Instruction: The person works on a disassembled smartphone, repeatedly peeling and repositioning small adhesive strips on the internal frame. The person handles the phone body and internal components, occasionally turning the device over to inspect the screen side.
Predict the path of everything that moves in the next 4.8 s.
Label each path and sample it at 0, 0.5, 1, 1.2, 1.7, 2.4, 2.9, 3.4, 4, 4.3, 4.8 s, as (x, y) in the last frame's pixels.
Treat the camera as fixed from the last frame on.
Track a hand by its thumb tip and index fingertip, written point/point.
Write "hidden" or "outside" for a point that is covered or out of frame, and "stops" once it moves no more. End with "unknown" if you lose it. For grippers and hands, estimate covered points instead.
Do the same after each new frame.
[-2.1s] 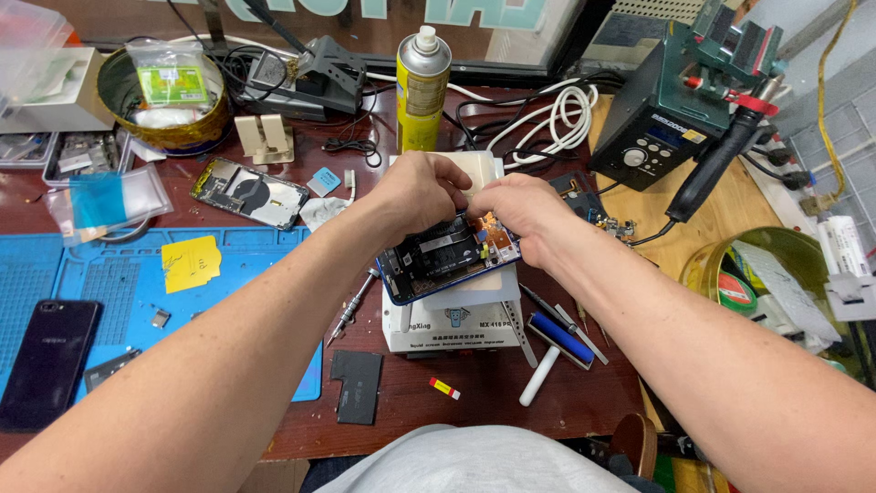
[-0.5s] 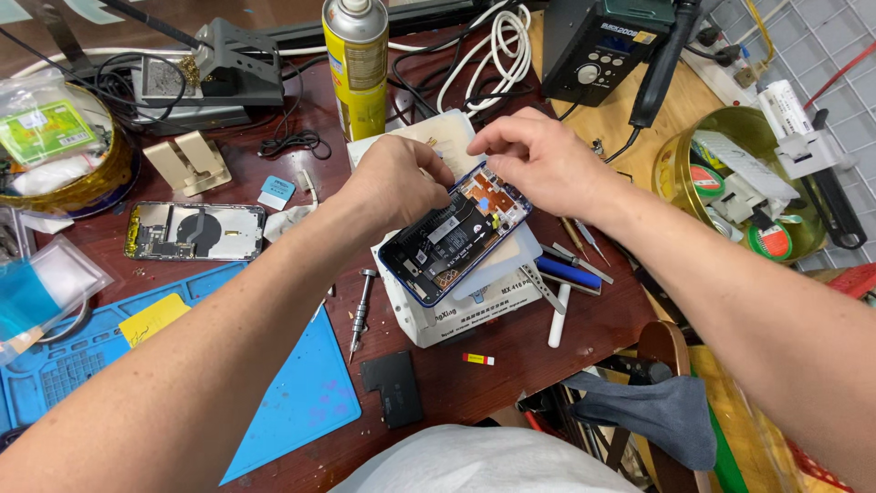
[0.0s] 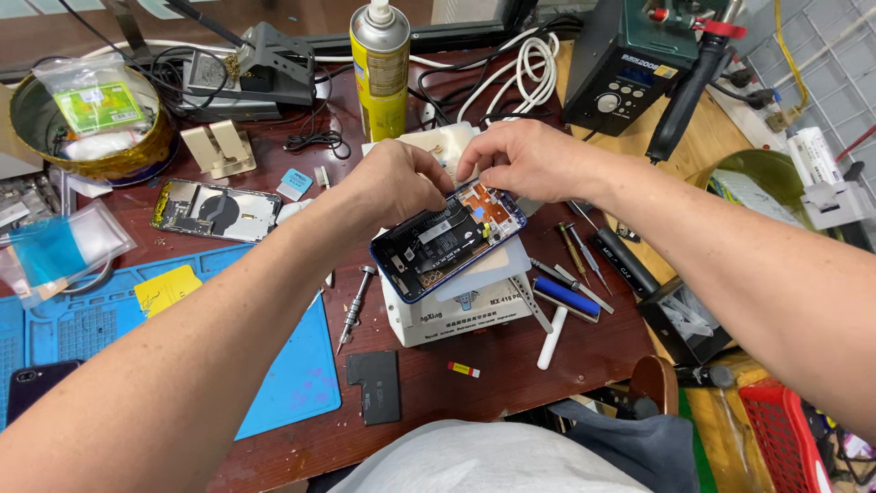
tiny dark strip: hidden hidden hidden hidden hidden hidden hidden hidden hidden (452, 192) (464, 154)
left hand: (441, 208)/(448, 198) (437, 208)/(444, 193) (438, 208)/(445, 192) (438, 208)/(445, 192) (420, 196)/(409, 185) (409, 208)/(394, 214) (411, 216)/(412, 219) (410, 218)/(412, 216) (411, 218)/(412, 216) (411, 219)/(411, 216) (418, 215)/(418, 212)
right hand: (485, 184)/(463, 179) (484, 187)/(462, 184) (484, 186)/(461, 182) (483, 185)/(461, 179) (484, 179)/(470, 175) (493, 177)/(481, 171) (486, 169)/(482, 170) (469, 186)/(457, 180) (464, 190)/(459, 183) (460, 188)/(458, 183) (476, 158)/(474, 151)

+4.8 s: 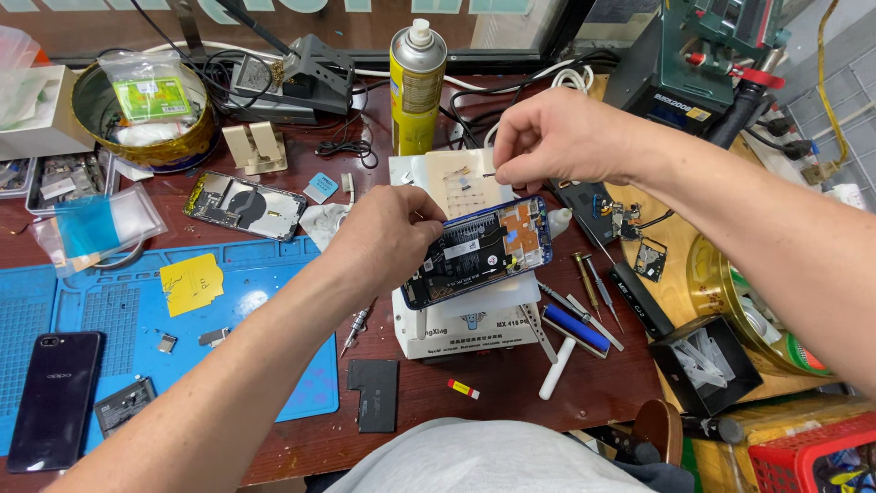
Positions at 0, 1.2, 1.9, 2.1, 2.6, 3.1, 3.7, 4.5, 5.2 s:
blue disassembled smartphone frame: (475, 253) (504, 233) stops
tiny dark strip: (489, 174) hidden (526, 199) (526, 200) (516, 199) hidden hidden hidden hidden
left hand: (439, 229)/(439, 226) (482, 206)/(493, 185) (490, 211)/(507, 196) (490, 209)/(506, 196) (487, 207)/(499, 184) (492, 208)/(505, 195) (493, 205)/(499, 187) (491, 208)/(503, 195) (483, 208)/(493, 177)
right hand: (500, 179)/(499, 172) (530, 204)/(503, 165) (542, 207)/(535, 189) (542, 206)/(533, 191) (528, 196)/(529, 193) (530, 196)/(529, 191) (545, 205)/(533, 193) (530, 202)/(521, 194) (522, 196)/(517, 198)

